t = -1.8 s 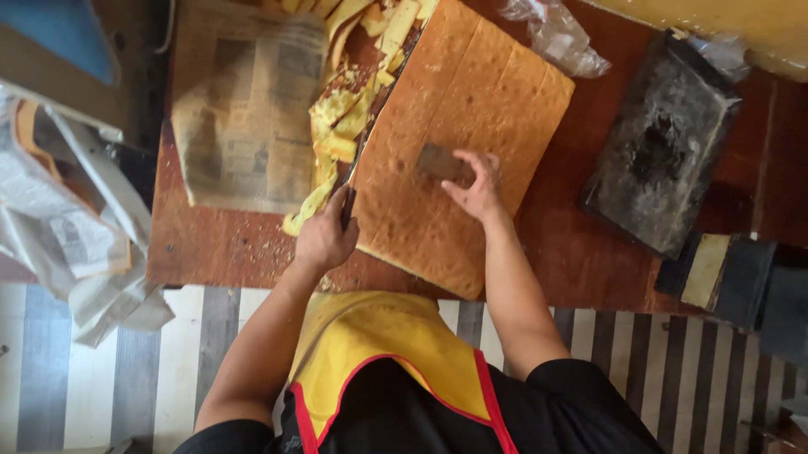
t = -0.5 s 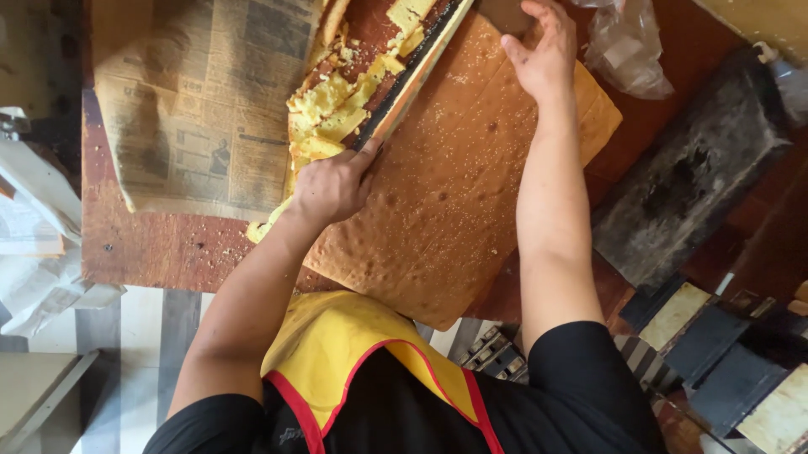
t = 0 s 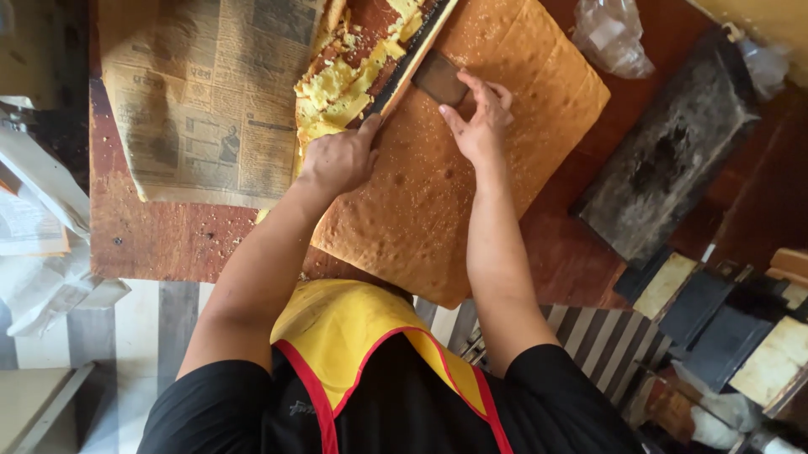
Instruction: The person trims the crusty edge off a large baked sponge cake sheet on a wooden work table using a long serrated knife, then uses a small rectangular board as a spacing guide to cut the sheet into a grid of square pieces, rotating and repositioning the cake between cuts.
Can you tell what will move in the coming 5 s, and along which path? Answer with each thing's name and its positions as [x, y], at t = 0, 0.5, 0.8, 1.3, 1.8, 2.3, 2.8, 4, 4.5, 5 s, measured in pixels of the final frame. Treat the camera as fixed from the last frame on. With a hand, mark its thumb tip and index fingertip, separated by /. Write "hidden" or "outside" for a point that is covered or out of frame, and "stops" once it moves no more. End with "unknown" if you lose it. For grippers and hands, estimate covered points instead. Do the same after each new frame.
long serrated knife: [401, 69] [399, 69] [395, 68] [388, 90] [383, 99] [357, 140] [373, 102] [365, 131] [374, 109] [377, 100]
small brown rectangular board: [441, 78] [437, 83] [437, 80] [422, 116] [411, 129] [407, 128] [409, 129] [412, 124] stops
left hand: [374, 153]/[372, 115] [381, 153]/[375, 116] [380, 152]/[370, 116] [363, 189]/[352, 148] [368, 191]/[352, 152] [332, 238]/[320, 200] [361, 196]/[345, 159] [340, 231]/[333, 194] [352, 192]/[352, 163] [356, 178]/[356, 151]
right hand: [440, 111]/[460, 74] [435, 114]/[454, 81] [432, 114]/[450, 84] [419, 146]/[435, 116] [408, 159]/[421, 132] [406, 160]/[419, 126] [410, 157]/[420, 129] [404, 152]/[428, 119] stops

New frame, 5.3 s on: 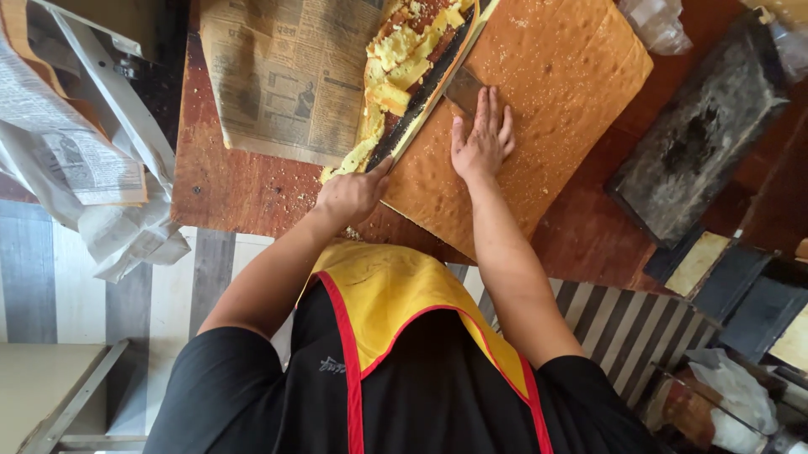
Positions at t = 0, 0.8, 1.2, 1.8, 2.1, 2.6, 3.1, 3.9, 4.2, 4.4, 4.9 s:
long serrated knife: [419, 103] [422, 93] [411, 117] [412, 113] [407, 120] [441, 87] [573, 113] [591, 122] [579, 100] [567, 115] [421, 283]
small brown rectangular board: [466, 92] [467, 94] [468, 91] [486, 145] [546, 224] [528, 257] [536, 242] [578, 239] stops
long thin cake crust strip: [457, 61] [448, 62] [447, 50] [447, 32] stops
left hand: [388, 179]/[389, 153] [392, 173]/[393, 148] [373, 194]/[375, 165] [367, 189]/[371, 162] [361, 197]/[358, 171] [392, 186]/[395, 142] [508, 185]/[527, 151] [534, 181]/[558, 146] [561, 132]/[576, 91] [538, 154]/[553, 113] [376, 369]/[386, 336]
right hand: [458, 118]/[485, 88] [459, 119]/[486, 88] [461, 114]/[487, 87] [474, 158]/[507, 140] [532, 223]/[557, 229] [523, 249]/[532, 256] [517, 234]/[538, 236] [501, 241]/[543, 220] [463, 264]/[497, 213] [465, 244]/[502, 208] [473, 251]/[524, 221]

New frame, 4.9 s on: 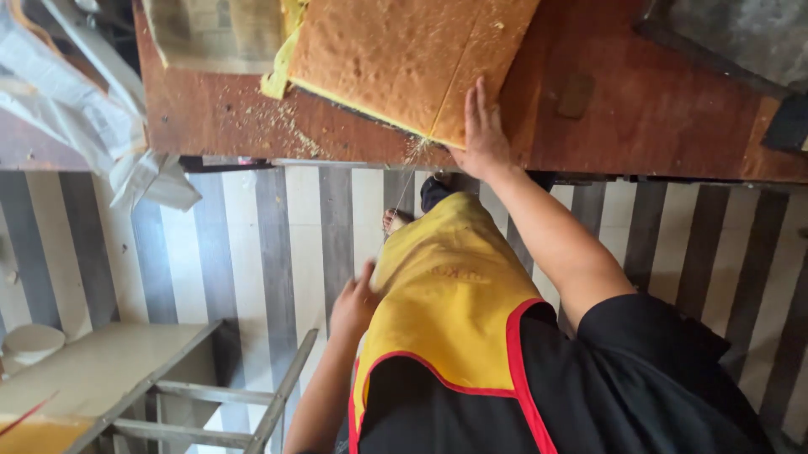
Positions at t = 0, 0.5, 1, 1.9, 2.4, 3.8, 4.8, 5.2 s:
long serrated knife: [400, 202] [362, 141] outside outside [407, 44] outside outside [343, 141]
left hand: [373, 296]/[371, 260] [354, 212]/[345, 184] outside outside [378, 136]/[375, 89] outside [364, 46]/outside [319, 215]/[316, 174]
right hand: [447, 152]/[475, 89] [438, 146]/[464, 77] [403, 148]/[413, 82] [393, 132]/[412, 65] [396, 131]/[416, 62] [339, 131]/[339, 63] [347, 118]/[356, 38] [374, 119]/[394, 36]

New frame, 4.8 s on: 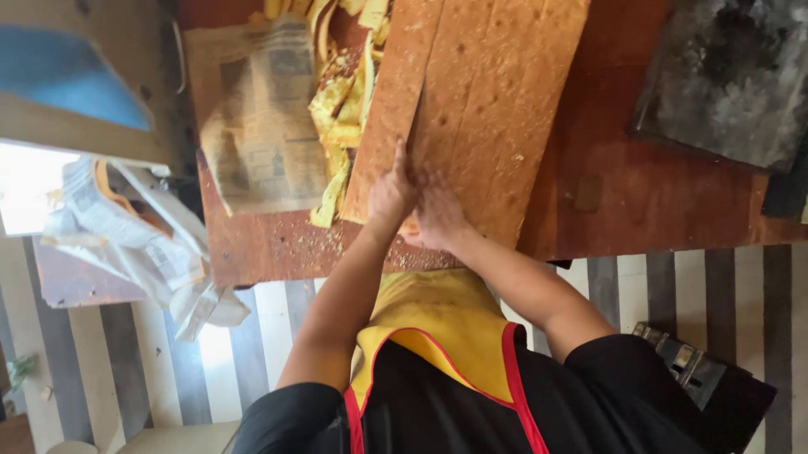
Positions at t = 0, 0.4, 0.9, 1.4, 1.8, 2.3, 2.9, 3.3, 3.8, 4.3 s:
large sponge cake sheet: [470, 95] [470, 95] [470, 95] [470, 95] [470, 95] [470, 95] [466, 107] [458, 112] [439, 102] [414, 125]
long serrated knife: [422, 82] [390, 246] [371, 306] [348, 178] [336, 195] stops
small brown rectangular board: [587, 193] [587, 193] [587, 193] [587, 193] [604, 202] [594, 202] [546, 297] [520, 298] [523, 270] [471, 305]
small yellow cake scrap: hidden [413, 240] [413, 240] [413, 240] [391, 253] [320, 197] [254, 149] stops
left hand: [412, 176]/[397, 139] [379, 324]/[375, 288] [361, 399]/[352, 395] [368, 250]/[354, 245] [392, 252]/[382, 255] [339, 234]/[328, 226] [365, 212]/[360, 220] [401, 238]/[377, 220] [373, 209]/[362, 202] [316, 173]/[319, 183]
right hand: [402, 240]/[406, 173] [424, 235]/[439, 169] [518, 232]/[529, 212] [453, 285]/[447, 281] [595, 199]/[609, 185] [583, 217]/[614, 190] [520, 276]/[523, 271] [508, 274]/[529, 259] [515, 243]/[525, 226] [454, 279]/[448, 277]

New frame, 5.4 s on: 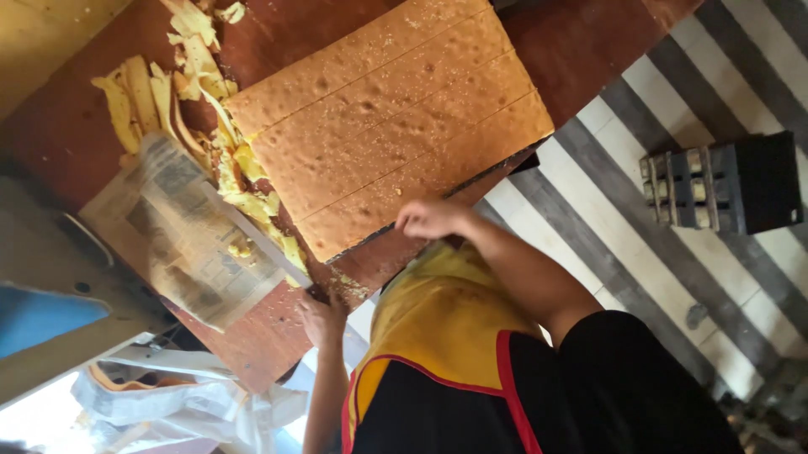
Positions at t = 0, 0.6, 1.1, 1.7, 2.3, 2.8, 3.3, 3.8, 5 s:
long serrated knife: [263, 242] [338, 284] [493, 105] [509, 95] [500, 90] [499, 84] [504, 99] [510, 120] [475, 95]
small brown rectangular board: hidden [526, 120] [556, 29] [529, 36] [521, 33] [531, 56] [560, 116] [565, 128] [496, 28]
left hand: [333, 291]/[303, 292] [369, 278]/[350, 277] [535, 192]/[511, 177] [559, 163]/[533, 138] [551, 164]/[521, 132] [550, 164]/[519, 133] [559, 193]/[534, 160] [562, 217]/[539, 186] [526, 174]/[503, 147]
right hand: [408, 235]/[402, 231] [519, 160]/[514, 96] [543, 72]/[541, 23] [526, 65]/[509, 24] [519, 59]/[506, 21] [529, 82]/[514, 41] [556, 137]/[537, 107] [555, 148]/[537, 118] [499, 63]/outside

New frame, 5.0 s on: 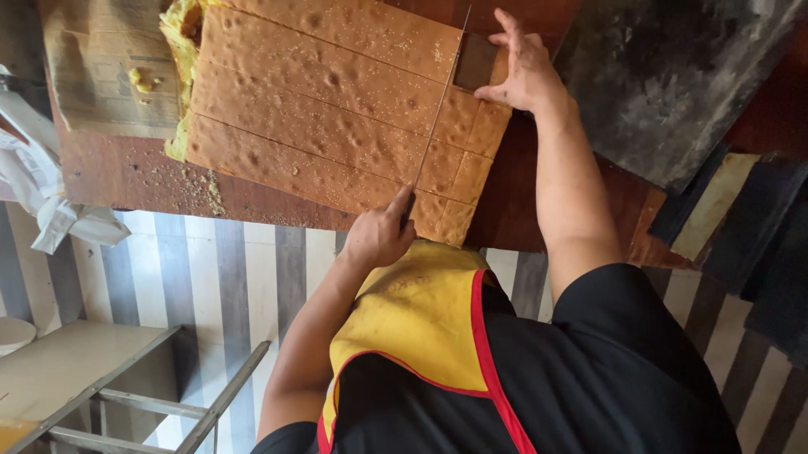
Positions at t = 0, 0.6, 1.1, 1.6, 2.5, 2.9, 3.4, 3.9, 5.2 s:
long serrated knife: [437, 113] [447, 104] [442, 116] [442, 158] [399, 83] [409, 91] [415, 87] [413, 110] [370, 100]
small brown rectangular board: [476, 62] [475, 78] [447, 168] [456, 164] [456, 33] [449, 48] [449, 41] [420, 165] [425, 24]
left hand: [409, 223]/[407, 182] [421, 214]/[418, 172] [429, 214]/[420, 174] [414, 266]/[413, 227] [379, 212]/[368, 168] [382, 197]/[380, 152] [390, 205]/[387, 162] [398, 219]/[392, 175] [352, 209]/[343, 162]
right hand: [478, 99]/[502, 8] [476, 116]/[482, 63] [448, 201]/[449, 158] [457, 199]/[460, 155] [455, 71]/outside [450, 83]/[474, 8] [451, 78]/[462, 14] [424, 197]/[425, 153] [422, 62]/outside

